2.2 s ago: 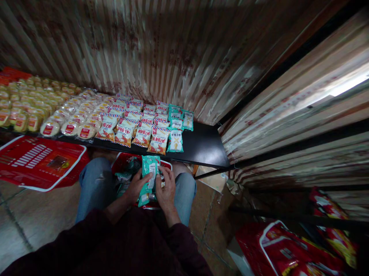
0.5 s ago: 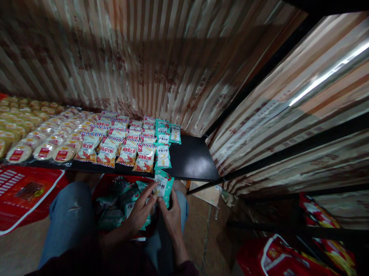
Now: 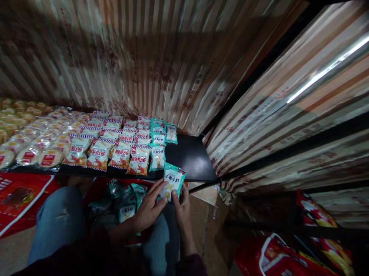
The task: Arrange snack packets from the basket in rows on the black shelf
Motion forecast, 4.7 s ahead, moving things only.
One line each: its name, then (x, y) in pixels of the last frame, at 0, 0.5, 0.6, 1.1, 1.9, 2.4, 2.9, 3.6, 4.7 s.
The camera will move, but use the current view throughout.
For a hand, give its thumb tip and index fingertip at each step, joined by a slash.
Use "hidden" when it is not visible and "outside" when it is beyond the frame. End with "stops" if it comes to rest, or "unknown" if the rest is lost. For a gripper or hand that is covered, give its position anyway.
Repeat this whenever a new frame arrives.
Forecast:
teal and white snack packet: (172, 182) (180, 170) (181, 167) (181, 162) (179, 151) (177, 144) (174, 141) stops
left hand: (166, 198)/(168, 183) (174, 184)/(177, 170) (176, 181)/(179, 167) (177, 177)/(179, 163) (180, 165)/(178, 154) (179, 157)/(176, 147) (178, 154)/(175, 145) stops
right hand: (175, 191)/(179, 182) (184, 176)/(184, 170) (185, 173)/(185, 167) (185, 167)/(183, 163) (184, 154)/(183, 151) (182, 147)/(181, 145) (179, 145)/(179, 142) (178, 138)/(179, 136) (177, 137)/(176, 136)

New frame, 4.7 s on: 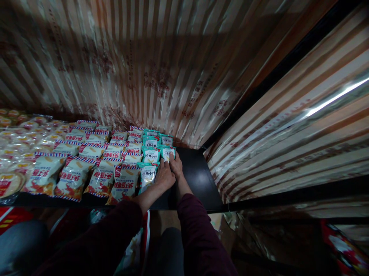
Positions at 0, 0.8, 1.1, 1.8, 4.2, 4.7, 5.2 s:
teal and white snack packet: hidden hidden hidden hidden (115, 243) (112, 251) (107, 261)
left hand: (171, 174)/(167, 161) (173, 178)/(171, 163) (175, 183)/(173, 168) (170, 212)/(170, 196) (115, 239)/(112, 222) (113, 242)/(116, 232) (108, 238)/(109, 237)
right hand: (172, 153)/(172, 150) (173, 157)/(177, 154) (176, 163)/(179, 160) (174, 185)/(176, 179) (130, 234)/(131, 224) (121, 242)/(123, 238) (124, 240)/(124, 241)

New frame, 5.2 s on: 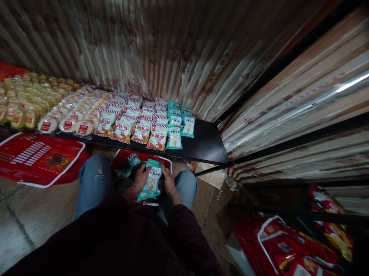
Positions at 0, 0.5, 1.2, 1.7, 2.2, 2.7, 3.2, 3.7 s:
teal and white snack packet: (152, 178) (154, 177) (149, 171) (149, 172) (149, 173) (148, 171) (149, 174) (146, 176)
left hand: (152, 166)/(151, 168) (152, 166)/(151, 169) (145, 165)/(145, 167) (146, 170)/(145, 170) (145, 175)/(147, 169) (145, 174)/(145, 171) (146, 174)/(148, 175) (144, 175)/(143, 174)
right hand: (162, 169)/(161, 171) (163, 168)/(161, 170) (154, 174)/(152, 171) (154, 173)/(152, 172) (155, 174)/(154, 171) (156, 173)/(152, 170) (155, 176)/(152, 173) (159, 173)/(156, 172)

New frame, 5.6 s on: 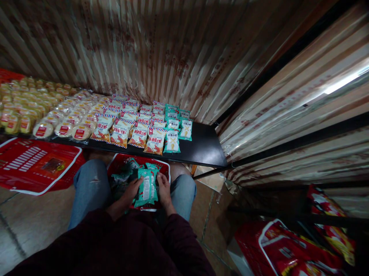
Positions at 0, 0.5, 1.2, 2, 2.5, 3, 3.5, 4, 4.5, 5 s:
teal and white snack packet: (146, 186) (141, 181) (149, 179) (156, 177) (163, 175) (177, 171) (186, 165) (193, 158) (197, 153) (197, 145)
left hand: (145, 177)/(146, 179) (140, 175)/(141, 176) (142, 182)/(144, 179) (149, 187)/(147, 177) (154, 186)/(154, 174) (167, 181)/(169, 173) (177, 175)/(179, 167) (184, 170)/(188, 160) (188, 166)/(190, 154) (190, 160)/(191, 147)
right hand: (158, 176)/(156, 174) (147, 186)/(147, 178) (148, 191)/(152, 179) (157, 189)/(158, 178) (163, 183)/(164, 175) (178, 176)/(177, 170) (186, 170)/(187, 165) (197, 163)/(196, 157) (199, 157)/(198, 152) (199, 150)/(197, 146)

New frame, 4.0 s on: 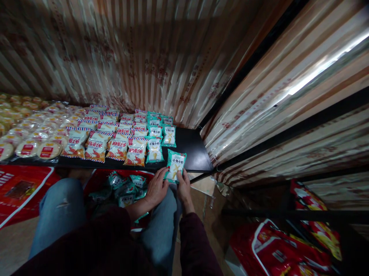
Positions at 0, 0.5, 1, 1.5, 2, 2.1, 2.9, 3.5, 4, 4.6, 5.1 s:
teal and white snack packet: (175, 166) (179, 160) (179, 153) (176, 147) (172, 146) stops
left hand: (165, 180)/(170, 169) (170, 175)/(173, 161) (173, 168)/(174, 154) (174, 162)/(173, 148) (173, 160)/(173, 148) (173, 159)/(173, 148) (173, 160)/(173, 148) (173, 160)/(172, 149) (172, 160)/(172, 149) (169, 166)/(173, 158) (165, 173)/(171, 167)
right hand: (180, 171)/(179, 164) (181, 164)/(181, 159) (181, 156)/(181, 152) (179, 150)/(179, 146) (177, 148)/(177, 145) (177, 148)/(177, 145) (176, 147)/(179, 143) (175, 142)/(173, 141) (175, 142)/(174, 141) (174, 150)/(176, 146) (173, 160)/(173, 155)

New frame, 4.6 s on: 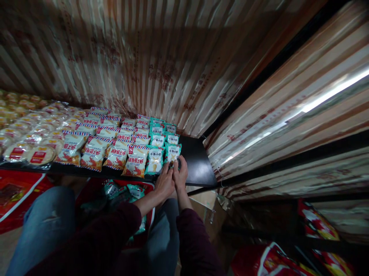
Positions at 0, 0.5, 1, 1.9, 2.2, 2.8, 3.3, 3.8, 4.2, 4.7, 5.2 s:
teal and white snack packet: hidden hidden hidden hidden hidden (131, 192) (132, 193) (135, 192) (133, 200) (126, 208) (126, 211)
left hand: (170, 179)/(174, 170) (166, 187)/(172, 181) (158, 188)/(165, 175) (159, 193)/(165, 180) (150, 204)/(158, 191) (135, 212)/(141, 202) (129, 200)/(130, 188) (131, 197)/(129, 186) (132, 202)/(133, 194) (126, 205)/(129, 201) (125, 206)/(128, 201)
right hand: (177, 162)/(179, 157) (175, 173)/(175, 167) (167, 162)/(179, 153) (168, 170)/(173, 161) (161, 187)/(159, 179) (143, 199)/(140, 190) (139, 195)/(139, 189) (147, 190)/(145, 189) (150, 191)/(149, 190) (136, 201)/(135, 198) (136, 200)/(136, 197)

